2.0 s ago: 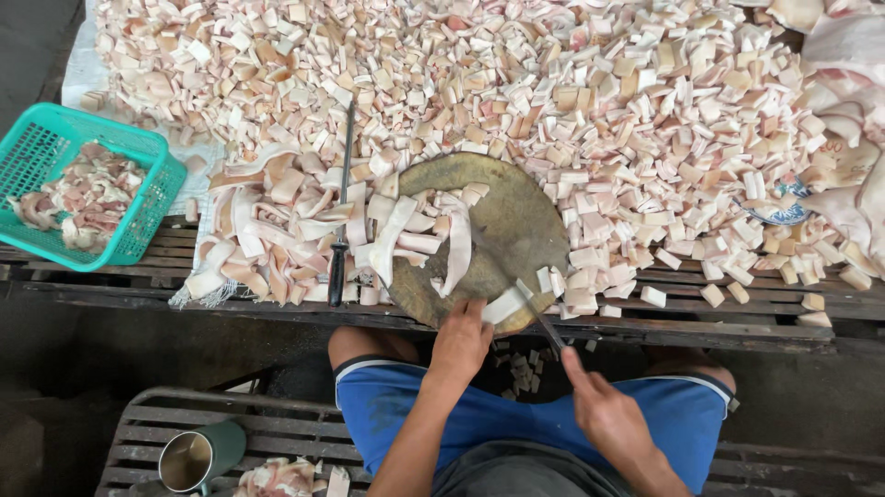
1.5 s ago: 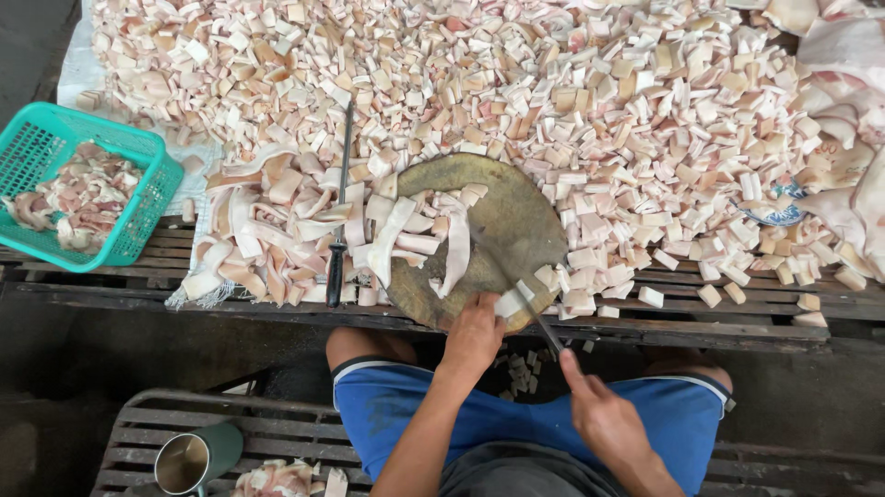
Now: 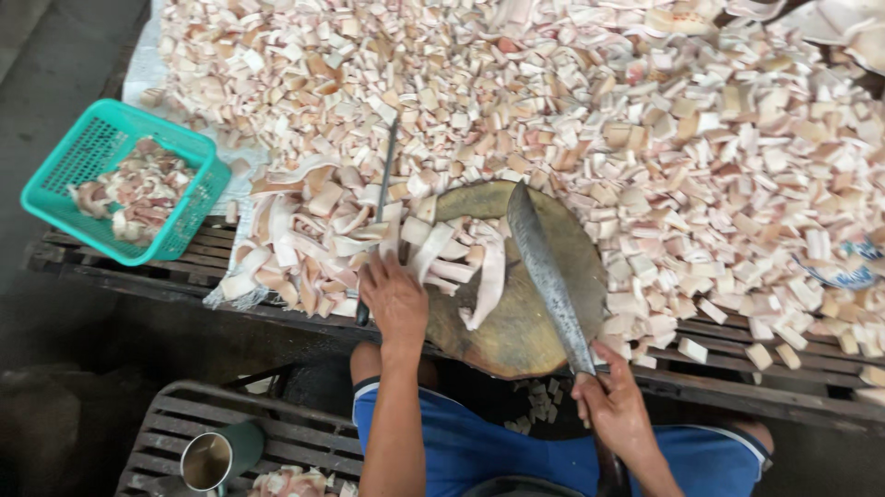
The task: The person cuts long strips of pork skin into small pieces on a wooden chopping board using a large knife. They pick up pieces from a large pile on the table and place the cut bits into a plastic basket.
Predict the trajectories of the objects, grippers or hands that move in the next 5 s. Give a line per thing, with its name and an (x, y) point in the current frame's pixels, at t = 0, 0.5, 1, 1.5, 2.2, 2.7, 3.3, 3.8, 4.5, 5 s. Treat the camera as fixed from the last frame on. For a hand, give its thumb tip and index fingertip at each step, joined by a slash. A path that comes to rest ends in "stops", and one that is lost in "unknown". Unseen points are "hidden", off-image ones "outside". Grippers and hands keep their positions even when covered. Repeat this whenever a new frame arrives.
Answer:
large knife: (553, 290) (566, 305) (534, 336) (756, 242) (853, 283) (515, 343) outside (567, 356) (536, 363) (819, 272)
honing steel with black and red handle: (380, 214) (389, 218) (501, 358) (682, 398) (619, 416) (635, 395) outside (586, 453) (662, 475) outside
left hand: (410, 278)/(390, 251) (388, 281)/(378, 290) (463, 440)/(460, 452) (553, 446)/(538, 437) (518, 454)/(508, 447) (531, 427)/(522, 431) (574, 480)/(563, 467) (490, 449)/(483, 452) (529, 416)/(515, 420) (491, 438)/(485, 437)
right hand: (583, 380)/(593, 347) (576, 436)/(581, 427) (628, 392)/(637, 373) (625, 433)/(633, 421) (754, 422)/(757, 410) (591, 465)/(601, 455) (726, 432)/(738, 423) (663, 421)/(674, 400) (584, 494)/(590, 481) (787, 430)/(794, 429)

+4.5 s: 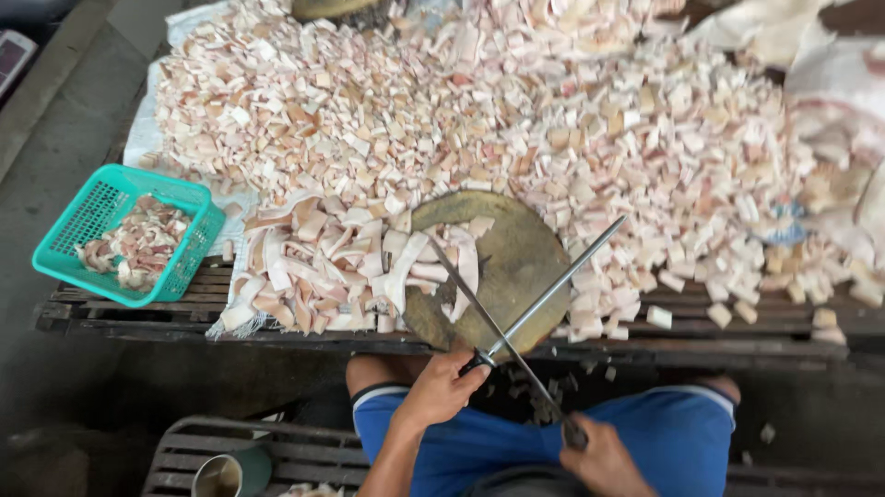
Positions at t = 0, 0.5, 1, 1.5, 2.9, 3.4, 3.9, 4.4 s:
large knife: (505, 338) (714, 220) (508, 306) (531, 282) (547, 317) (593, 302) (614, 281) (590, 288)
honing steel with black and red handle: (532, 306) (519, 313) (442, 210) (400, 166) (437, 216) stops
long curved pork skin strip: (467, 269) (467, 269) (467, 269) (467, 269) (469, 290) (447, 235) (500, 121) (576, 240)
left hand: (492, 365)/(482, 374) (460, 387)/(457, 390) (435, 285)/(427, 291) (468, 270)/(436, 256) (451, 264)/(448, 255) (455, 204)/(454, 173) (512, 102)/(530, 45) (487, 356)/(490, 328)
right hand: (560, 447)/(565, 435) (718, 357)/(725, 356) (548, 417)/(550, 407) (546, 358)/(540, 364) (571, 368)/(566, 374) (613, 368)/(608, 362) (629, 352)/(624, 347) (624, 372)/(632, 326)

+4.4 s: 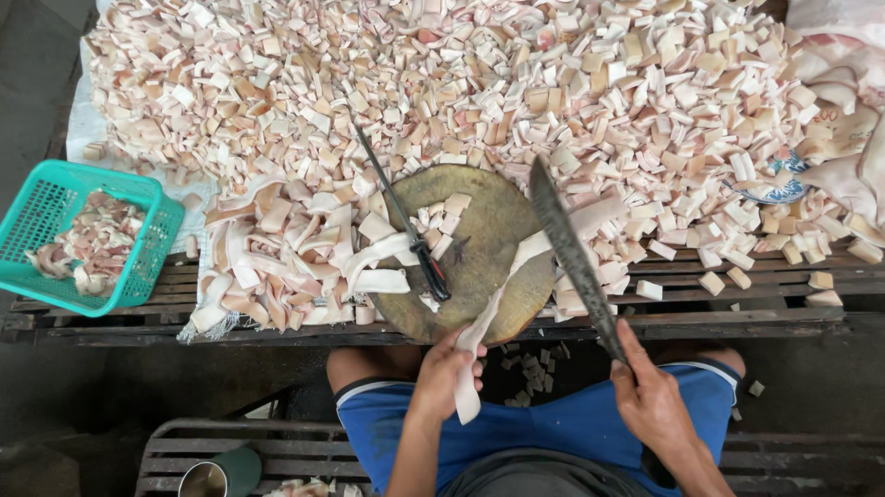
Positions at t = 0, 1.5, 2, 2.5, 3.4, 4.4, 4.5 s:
large knife: (581, 276) (604, 230) (608, 234) (578, 263) (600, 245) (533, 286) (545, 282)
pinkish pork skin strip: (473, 345) (503, 308) (508, 313) (507, 321) (525, 292) (510, 300) (512, 299)
left hand: (471, 354)/(474, 322) (484, 344)/(494, 316) (502, 339)/(494, 322) (505, 334)/(497, 318) (520, 322)/(509, 290) (497, 323)/(491, 300) (499, 321)/(492, 298)
right hand: (618, 368)/(627, 318) (631, 369)/(662, 346) (641, 371)/(662, 335) (631, 378)/(634, 332) (636, 361)/(650, 313) (596, 388)/(583, 337) (605, 378)/(601, 335)

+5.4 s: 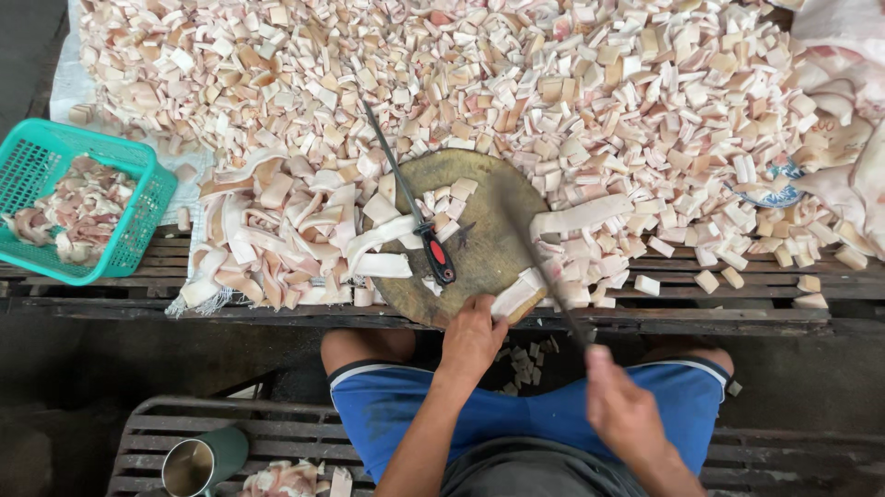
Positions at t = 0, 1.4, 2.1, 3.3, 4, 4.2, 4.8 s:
large knife: (550, 283) (622, 292) (585, 281) (574, 269) (588, 269) (596, 265) (570, 277)
long curved pork skin strip: (581, 215) (575, 214) (540, 268) (491, 302) (498, 253) (525, 213) (462, 260)
left hand: (502, 316)/(490, 302) (538, 220)/(539, 219) (474, 283)/(487, 264) (475, 311)/(477, 289) (469, 266)/(467, 241) (489, 240)/(486, 222) (428, 285)/(431, 268)
right hand: (588, 378)/(590, 344) (648, 395)/(662, 359) (637, 380)/(634, 331) (618, 371)/(621, 321) (623, 368)/(628, 322) (629, 360)/(636, 316) (601, 366)/(610, 326)

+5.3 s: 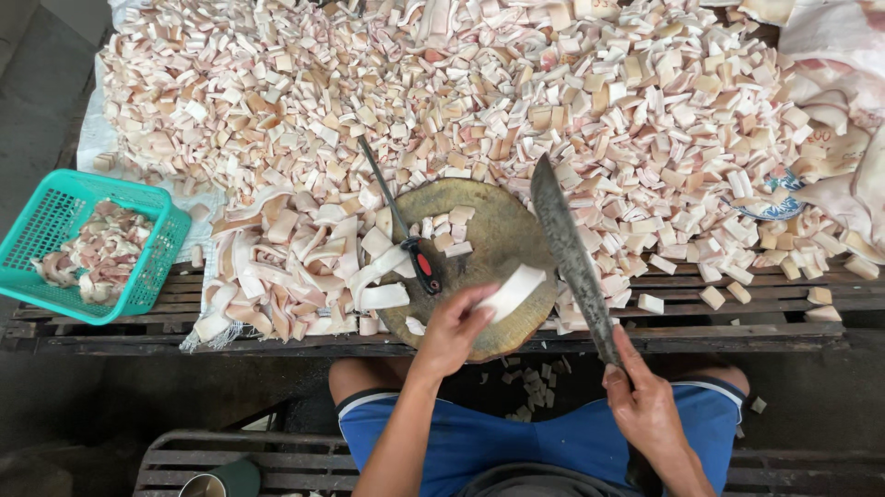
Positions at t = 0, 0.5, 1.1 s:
large knife: (578, 276) (587, 250) (601, 249)
long curved pork skin strip: (509, 293) (494, 319) (501, 317)
left hand: (492, 314)/(495, 290) (464, 337)/(463, 326) (474, 330)/(475, 318)
right hand: (615, 373)/(621, 328) (630, 385)/(647, 346) (640, 390)/(661, 357)

